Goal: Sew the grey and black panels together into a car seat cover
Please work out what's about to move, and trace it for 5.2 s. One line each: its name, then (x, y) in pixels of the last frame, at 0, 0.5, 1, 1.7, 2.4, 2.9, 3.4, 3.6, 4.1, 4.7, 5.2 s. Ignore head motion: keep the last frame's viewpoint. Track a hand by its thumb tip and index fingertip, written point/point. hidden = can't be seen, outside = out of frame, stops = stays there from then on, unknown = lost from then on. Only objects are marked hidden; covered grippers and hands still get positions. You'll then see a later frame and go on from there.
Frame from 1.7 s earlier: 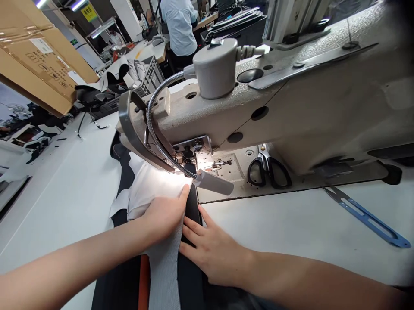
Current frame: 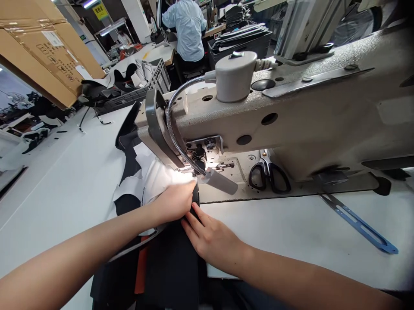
grey and black seat cover with orange stripe: (150, 211) (148, 207) (150, 203) (150, 199) (151, 201) (148, 199) (148, 191) (148, 190) (146, 189) (143, 189) (146, 184)
left hand: (189, 192)/(194, 193) (188, 197)/(190, 199) (169, 159)/(166, 151) (187, 206)/(185, 200) (184, 190)/(189, 196) (182, 189)/(188, 193) (178, 200)/(191, 189) (173, 209)/(190, 192) (180, 196)/(188, 188) (184, 194)/(192, 188) (189, 201)/(197, 194)
right hand: (192, 232)/(183, 219) (194, 220)/(182, 209) (195, 219)/(181, 209) (203, 214)/(192, 214) (195, 236)/(186, 223) (198, 222)/(187, 211) (205, 214)/(203, 218) (205, 215)/(206, 218) (203, 222)/(192, 210) (153, 261)/(153, 256) (180, 238)/(171, 228)

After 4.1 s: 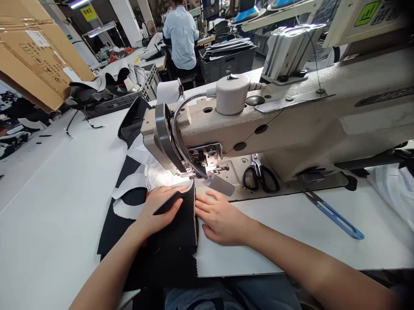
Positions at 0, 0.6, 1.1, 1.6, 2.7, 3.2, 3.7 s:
grey and black seat cover with orange stripe: (146, 194) (143, 194) (146, 189) (146, 180) (146, 180) (147, 175) (143, 172)
left hand: (180, 199)/(187, 191) (184, 197)/(191, 191) (189, 203)/(196, 196) (186, 197)/(194, 192) (176, 207)/(195, 197) (184, 195)/(191, 197) (183, 197)/(192, 197)
right hand: (202, 224)/(192, 213) (155, 266)/(154, 261) (181, 240)/(172, 232) (184, 224)/(178, 219) (185, 230)/(177, 220) (191, 217)/(183, 209) (173, 236)/(168, 225)

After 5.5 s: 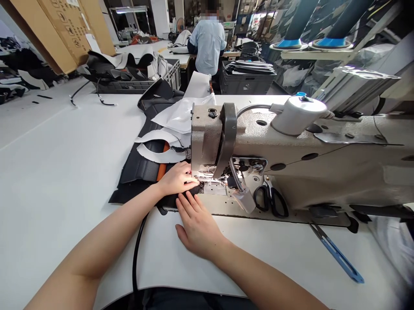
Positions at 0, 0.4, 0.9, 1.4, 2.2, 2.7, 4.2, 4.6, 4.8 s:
grey and black seat cover with orange stripe: (162, 146) (162, 146) (162, 145) (161, 144) (95, 187) (25, 232) (103, 218) (103, 215) (120, 199)

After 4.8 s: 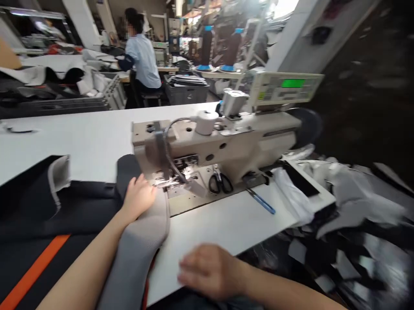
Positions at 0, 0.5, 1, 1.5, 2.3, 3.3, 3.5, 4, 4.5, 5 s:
grey and black seat cover with orange stripe: (71, 241) (109, 217) (133, 201) (133, 201) (57, 262) (57, 264) (58, 265) (57, 263) (69, 254) (69, 253)
long white strip with blue lines: hidden hidden (311, 301) (250, 268) (189, 244) (183, 243) (184, 242) (183, 244) (191, 241) (194, 244)

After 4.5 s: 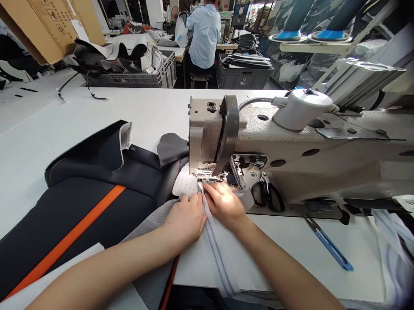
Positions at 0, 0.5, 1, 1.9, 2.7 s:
grey and black seat cover with orange stripe: (113, 207) (113, 208) (97, 217) (109, 232) (116, 209)
long white strip with blue lines: (217, 245) (219, 250) (227, 268) (224, 260) (227, 254)
left hand: (204, 213)/(200, 195) (188, 266)/(201, 230) (159, 275)/(180, 222) (195, 251)/(198, 228) (196, 211)/(201, 207)
right hand: (207, 193)/(202, 185) (201, 202)/(209, 202) (204, 209)/(215, 217) (212, 200)/(203, 193) (208, 194)/(205, 188)

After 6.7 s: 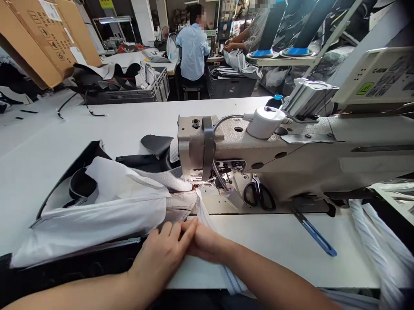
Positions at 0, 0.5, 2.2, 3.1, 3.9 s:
grey and black seat cover with orange stripe: (107, 207) (110, 208) (110, 230) (110, 237) (115, 229)
long white strip with blue lines: (217, 250) (227, 262) (216, 249) (216, 252) (219, 251)
left hand: (177, 241)/(194, 220) (169, 232)/(188, 205) (184, 238)/(193, 206) (190, 241)/(196, 205) (195, 228)/(197, 200)
right hand: (175, 222)/(178, 237) (202, 211)/(190, 196) (208, 200)/(198, 191) (201, 202)/(194, 194) (204, 201)/(197, 194)

